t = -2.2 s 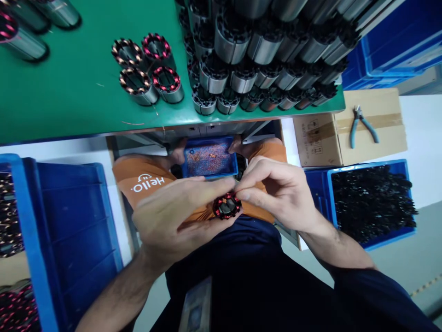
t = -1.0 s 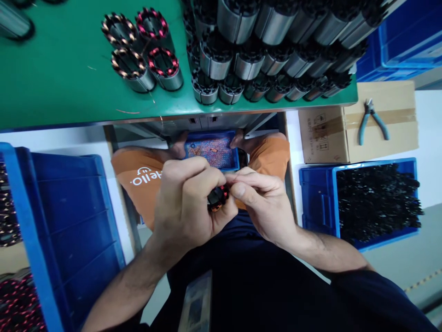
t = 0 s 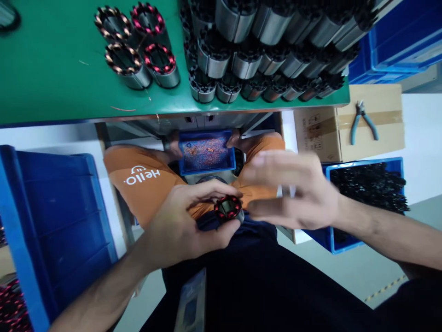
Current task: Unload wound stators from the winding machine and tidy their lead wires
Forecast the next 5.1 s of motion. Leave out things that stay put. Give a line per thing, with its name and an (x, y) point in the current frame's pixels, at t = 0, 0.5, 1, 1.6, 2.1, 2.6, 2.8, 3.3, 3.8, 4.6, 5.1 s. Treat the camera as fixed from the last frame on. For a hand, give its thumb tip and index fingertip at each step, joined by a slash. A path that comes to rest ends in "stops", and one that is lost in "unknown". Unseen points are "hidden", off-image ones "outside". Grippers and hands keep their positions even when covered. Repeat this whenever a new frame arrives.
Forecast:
steel stator with red windings: (229, 207) (225, 198) (222, 187) (223, 187) (221, 195) (214, 191) (216, 192) (107, 122) (74, 18) stops
steel stator with red windings: (5, 14) (5, 14) (5, 14) (5, 14) (5, 14) (5, 14) (5, 14) (5, 14) (5, 14) (205, 171) (239, 175)

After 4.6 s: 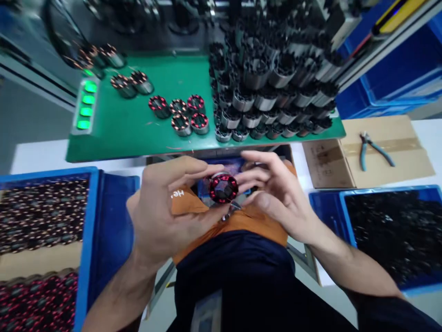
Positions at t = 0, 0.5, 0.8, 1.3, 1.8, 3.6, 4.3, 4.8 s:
steel stator with red windings: (223, 187) (244, 191) (244, 186) (256, 186) (256, 195) hidden (230, 203) (233, 213)
right hand: (247, 200)/(237, 161) (248, 195)/(239, 177) (245, 192)/(240, 172) (260, 194)/(253, 169) (259, 203)/(251, 177) (242, 208)/(245, 204) (236, 198)/(236, 191) (247, 213)/(250, 213)

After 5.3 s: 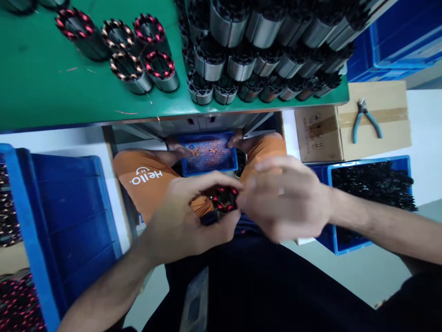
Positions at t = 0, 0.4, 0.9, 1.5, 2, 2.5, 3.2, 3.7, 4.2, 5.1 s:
steel stator with red windings: (224, 199) (236, 191) (229, 193) (230, 190) (231, 190) (238, 193) (232, 193) (86, 109) (90, 64) (90, 64)
steel stator with copper windings: (17, 6) (17, 6) (17, 6) (17, 6) (17, 6) (17, 6) (17, 6) (17, 6) (17, 6) (228, 173)
left hand: (241, 212)/(247, 197) (235, 204)/(251, 203) (239, 201)/(242, 182) (238, 198)/(242, 180) (236, 199)/(242, 176) (234, 208)/(249, 195) (224, 205)/(245, 201) (127, 124)/(115, 116) (46, 29)/outside (241, 193)/(225, 132)

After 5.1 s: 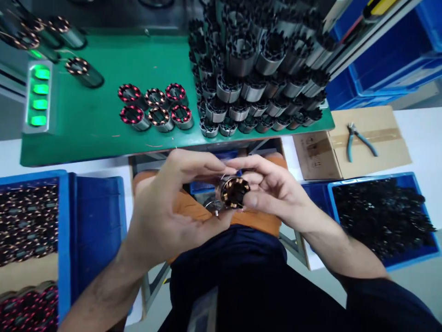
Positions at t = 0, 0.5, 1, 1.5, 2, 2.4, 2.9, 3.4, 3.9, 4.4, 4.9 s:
steel stator with copper windings: (232, 191) (255, 178) (243, 191) (240, 201) (247, 195) (234, 201) (221, 202) (220, 198) (224, 202) (233, 198) (234, 201)
left hand: (240, 209)/(226, 164) (221, 197)/(223, 198) (225, 192)/(223, 195) (230, 197)/(232, 197) (221, 201)/(208, 186) (238, 221)/(228, 186) (236, 207)/(224, 185) (239, 199)/(231, 185) (233, 199)/(235, 188) (242, 212)/(231, 187) (240, 209)/(244, 195)
right hand: (243, 203)/(225, 165) (262, 189)/(250, 164) (251, 205)/(244, 174) (240, 221)/(240, 189) (249, 210)/(249, 168) (233, 221)/(234, 181) (243, 212)/(251, 188) (235, 197)/(238, 193) (232, 198)/(231, 192) (242, 201)/(250, 206) (258, 194)/(256, 203)

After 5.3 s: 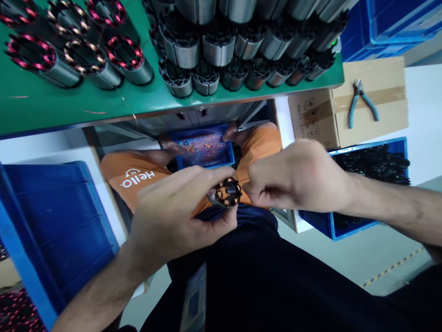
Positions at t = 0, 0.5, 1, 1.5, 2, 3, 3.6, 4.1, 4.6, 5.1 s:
steel stator with copper windings: (225, 192) (230, 187) (221, 182) (211, 185) (192, 191) outside stops
steel stator with copper windings: outside outside outside outside outside outside (174, 197) (215, 174) (211, 167) (214, 180)
left hand: (230, 198)/(237, 174) (226, 198)/(245, 193) (220, 191)/(233, 196) (214, 194)/(222, 183) (204, 197)/(190, 168) outside (210, 211)/(167, 151) (182, 198)/(189, 193) (201, 179)/(195, 177) (209, 190)/(208, 187)
right hand: (243, 196)/(263, 200) (240, 210)/(251, 202) (242, 195)/(253, 196) (253, 190)/(268, 179) unknown

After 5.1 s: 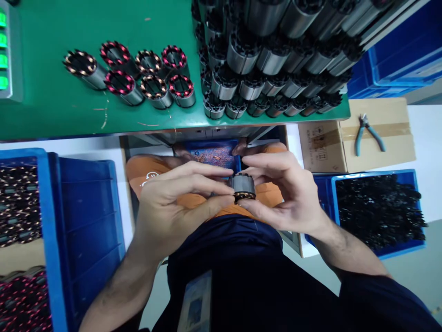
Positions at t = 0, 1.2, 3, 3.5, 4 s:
steel stator with copper windings: (243, 187) (224, 185) (241, 205) (254, 203) (256, 202)
left hand: (231, 197)/(232, 193) (239, 198)/(225, 168) (243, 212)/(257, 201) (245, 209)/(254, 202) (241, 210)/(253, 212)
right hand: (240, 213)/(242, 159) (249, 196)/(252, 177) (263, 221)/(264, 212) (256, 223)/(264, 218) (270, 214)/(270, 217)

